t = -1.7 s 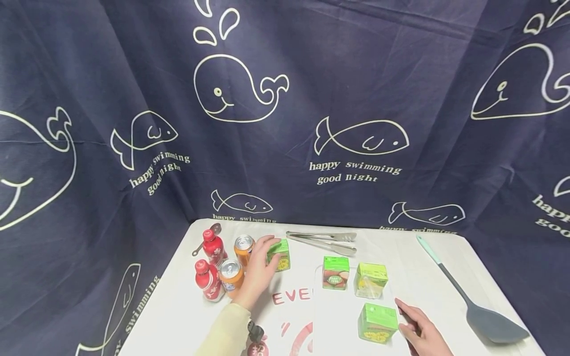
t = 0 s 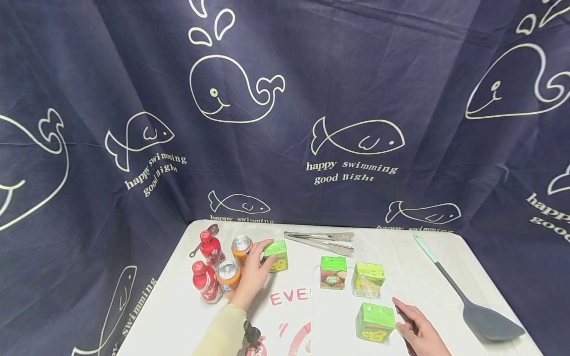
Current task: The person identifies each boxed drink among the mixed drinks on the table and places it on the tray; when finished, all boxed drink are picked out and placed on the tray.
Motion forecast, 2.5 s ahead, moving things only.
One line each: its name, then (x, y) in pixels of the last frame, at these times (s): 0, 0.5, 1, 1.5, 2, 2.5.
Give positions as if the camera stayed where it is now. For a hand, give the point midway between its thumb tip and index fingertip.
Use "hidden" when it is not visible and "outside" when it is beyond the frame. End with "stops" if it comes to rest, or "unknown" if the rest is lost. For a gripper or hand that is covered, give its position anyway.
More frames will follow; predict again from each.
green boxed drink: (277, 256) (277, 260) (285, 270) (312, 284) (331, 295) (335, 303)
left hand: (279, 249) (279, 253) (288, 262) (316, 275) (336, 286) (341, 294)

